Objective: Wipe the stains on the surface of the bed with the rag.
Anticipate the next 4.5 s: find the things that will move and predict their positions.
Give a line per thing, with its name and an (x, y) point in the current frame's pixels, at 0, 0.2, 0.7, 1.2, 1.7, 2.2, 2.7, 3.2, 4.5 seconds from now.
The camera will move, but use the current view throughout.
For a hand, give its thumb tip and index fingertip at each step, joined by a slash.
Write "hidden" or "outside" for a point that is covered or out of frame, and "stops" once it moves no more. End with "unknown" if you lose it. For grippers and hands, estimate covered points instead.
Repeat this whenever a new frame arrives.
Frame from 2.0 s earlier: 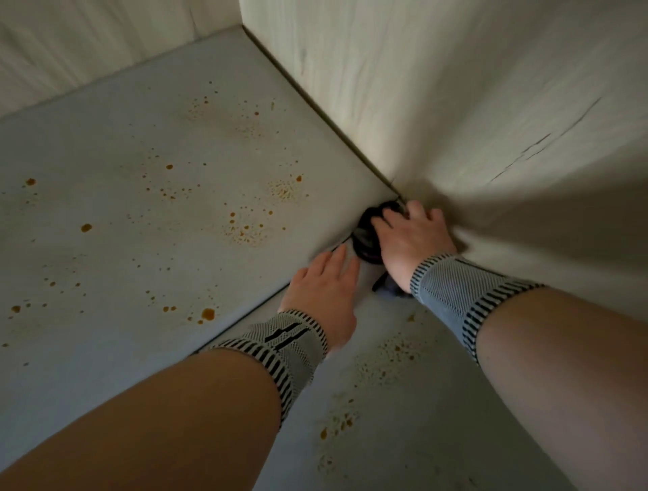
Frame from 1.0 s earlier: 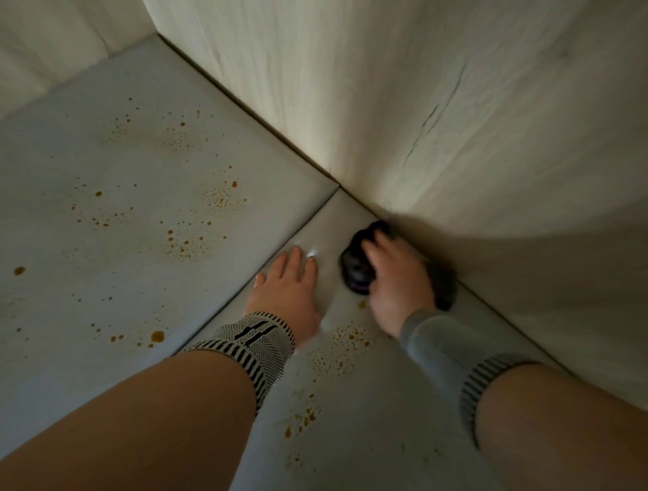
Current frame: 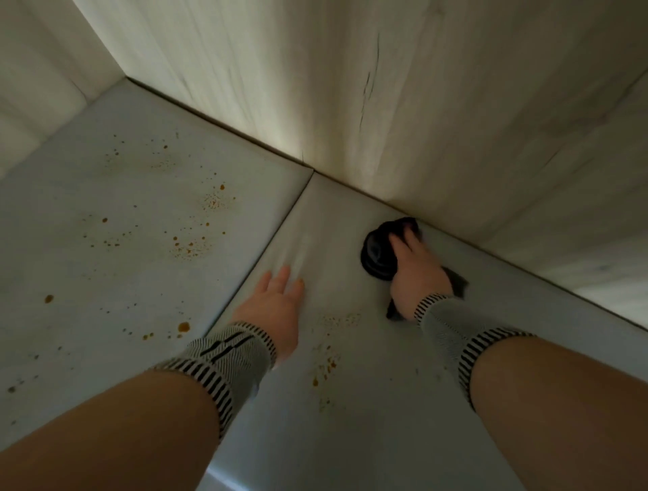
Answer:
dark grey rag: (402, 263) (356, 296) (365, 299) (400, 294) (424, 323) (429, 331) (449, 353) (333, 372) outside
left hand: (282, 324)/(299, 268) (300, 353)/(299, 284) (308, 371)/(298, 284) (302, 372)/(299, 285) (303, 370)/(300, 284) (304, 368)/(301, 283) (305, 371)/(285, 301) (302, 455)/(273, 346) (575, 419)/(501, 403)
right hand: (403, 272)/(393, 226) (359, 303)/(330, 268) (377, 303)/(340, 273) (400, 314)/(384, 260) (418, 342)/(414, 285) (439, 353)/(424, 297) (445, 371)/(468, 326) (331, 388)/(316, 333) outside/(529, 456)

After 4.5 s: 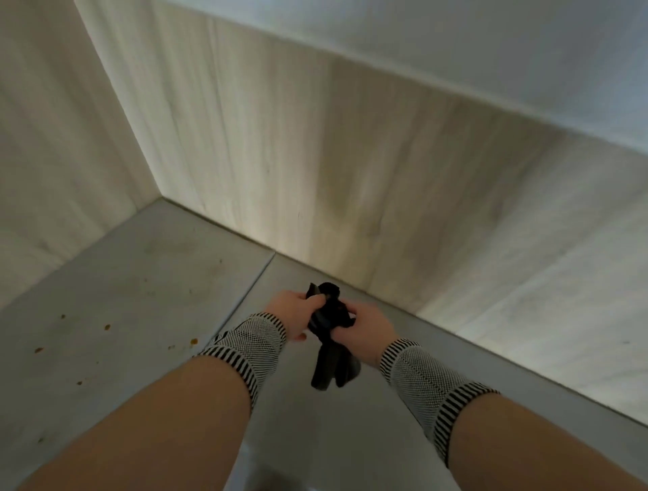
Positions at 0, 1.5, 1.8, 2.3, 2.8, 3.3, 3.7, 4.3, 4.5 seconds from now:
dark grey rag: (331, 329) (429, 150) (408, 204) (419, 289) (338, 400) (330, 383) (320, 363) (289, 312) (283, 302)
left hand: (325, 299)/(322, 309) outside (338, 52)/(331, 66) (305, 218)/(302, 223) (313, 277)/(307, 265) (318, 393)/(292, 373) (309, 353)/(282, 334) (279, 298)/(259, 281) (275, 297)/(255, 283)
right hand: (330, 333)/(321, 313) (547, 90)/(547, 98) (597, 105)/(598, 113) (519, 257)/(517, 259) (427, 324)/(418, 327) (340, 357)/(339, 336) (316, 342)/(319, 315) (285, 291)/(291, 268) (272, 277)/(274, 258)

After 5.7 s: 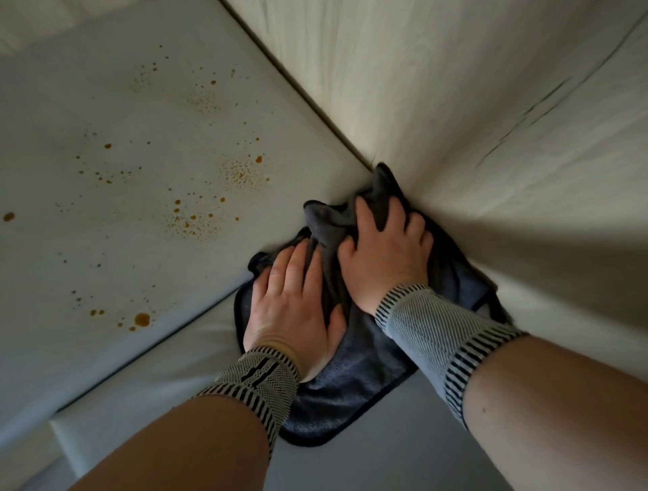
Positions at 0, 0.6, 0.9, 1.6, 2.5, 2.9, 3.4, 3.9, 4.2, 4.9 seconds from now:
dark grey rag: (354, 309) (353, 304) (354, 313) (236, 406) (213, 439) (237, 401) (363, 348) (482, 468) outside outside
left hand: (338, 303)/(308, 257) (338, 304)/(310, 260) (346, 305)/(331, 249) (207, 389)/(167, 334) (166, 438)/(122, 384) (197, 377)/(160, 329) (343, 346)/(297, 288) (472, 475)/(435, 392) outside/(437, 479) outside
right hand: (350, 236)/(365, 197) (360, 251)/(374, 204) (352, 282)/(365, 227) (221, 377)/(235, 312) (214, 422)/(235, 350) (236, 359)/(258, 300) (384, 311)/(400, 258) (511, 442)/(522, 374) outside/(527, 443) outside

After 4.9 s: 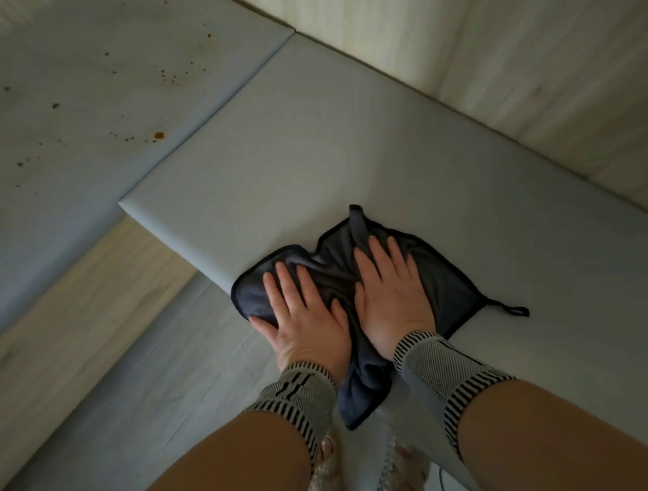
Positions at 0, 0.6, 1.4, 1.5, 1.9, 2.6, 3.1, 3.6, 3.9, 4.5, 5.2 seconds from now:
dark grey rag: (354, 302) (463, 231) (470, 196) (468, 199) (477, 208) (492, 231) (489, 267) (452, 315) (440, 343) (501, 415) (568, 422)
left hand: (332, 295)/(295, 264) (445, 214)/(419, 176) (470, 196)/(442, 164) (469, 198)/(441, 165) (464, 202)/(440, 168) (479, 213)/(475, 173) (478, 270)/(488, 223) (438, 304)/(419, 254) (418, 330)/(396, 282) (466, 400)/(425, 350) (573, 411)/(540, 331)
right hand: (358, 280)/(360, 254) (476, 197)/(507, 169) (459, 165)/(450, 130) (458, 163)/(449, 128) (479, 174)/(475, 147) (496, 228)/(505, 198) (489, 236)/(528, 198) (459, 293)/(500, 256) (449, 338)/(472, 290) (505, 415)/(516, 368) (577, 410)/(589, 356)

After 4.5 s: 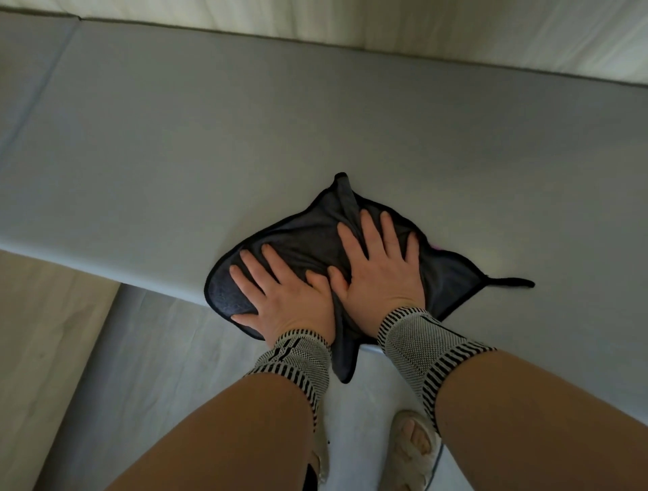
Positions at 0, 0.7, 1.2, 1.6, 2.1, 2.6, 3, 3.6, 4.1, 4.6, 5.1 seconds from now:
dark grey rag: (339, 271) (389, 253) (377, 143) (371, 120) (349, 112) (356, 116) (334, 111) (321, 108) (371, 114) (381, 114) (365, 119)
left hand: (305, 272)/(261, 246) (377, 239)/(353, 191) (368, 125)/(347, 81) (362, 110)/(344, 71) (354, 112)/(332, 89) (350, 96)/(319, 72) (313, 84)/(293, 54) (295, 80)/(279, 55) (353, 97)/(329, 64) (351, 95)/(331, 68) (350, 99)/(329, 71)
right hand: (332, 268)/(347, 231) (387, 239)/(401, 196) (374, 131)/(401, 84) (370, 110)/(391, 75) (350, 89)/(346, 63) (361, 85)/(363, 72) (344, 81)/(351, 72) (330, 82)/(340, 60) (393, 83)/(410, 68) (409, 88)/(427, 73) (380, 87)/(380, 68)

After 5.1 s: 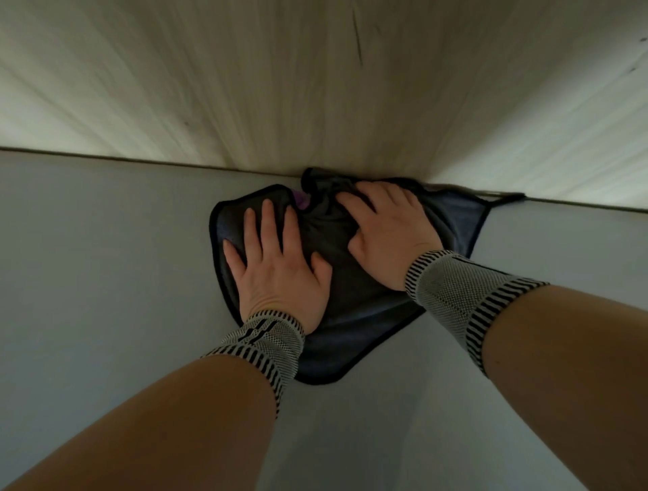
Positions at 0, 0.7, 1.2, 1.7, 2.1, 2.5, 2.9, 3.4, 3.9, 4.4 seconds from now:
dark grey rag: (339, 268) (416, 273) (444, 280) (459, 278) (518, 281) (564, 282) (559, 285) (616, 282) outside outside
left hand: (317, 253)/(284, 207) (391, 255)/(349, 212) (429, 261)/(388, 217) (430, 262)/(392, 216) (490, 261)/(446, 218) (545, 267)/(507, 218) (551, 269)/(509, 223) (621, 277)/(584, 223) outside outside
right hand: (353, 233)/(347, 195) (449, 239)/(450, 198) (454, 239)/(436, 197) (483, 242)/(468, 198) (531, 242)/(522, 208) (592, 247)/(601, 213) (579, 248)/(568, 207) (631, 250)/(622, 214) outside outside

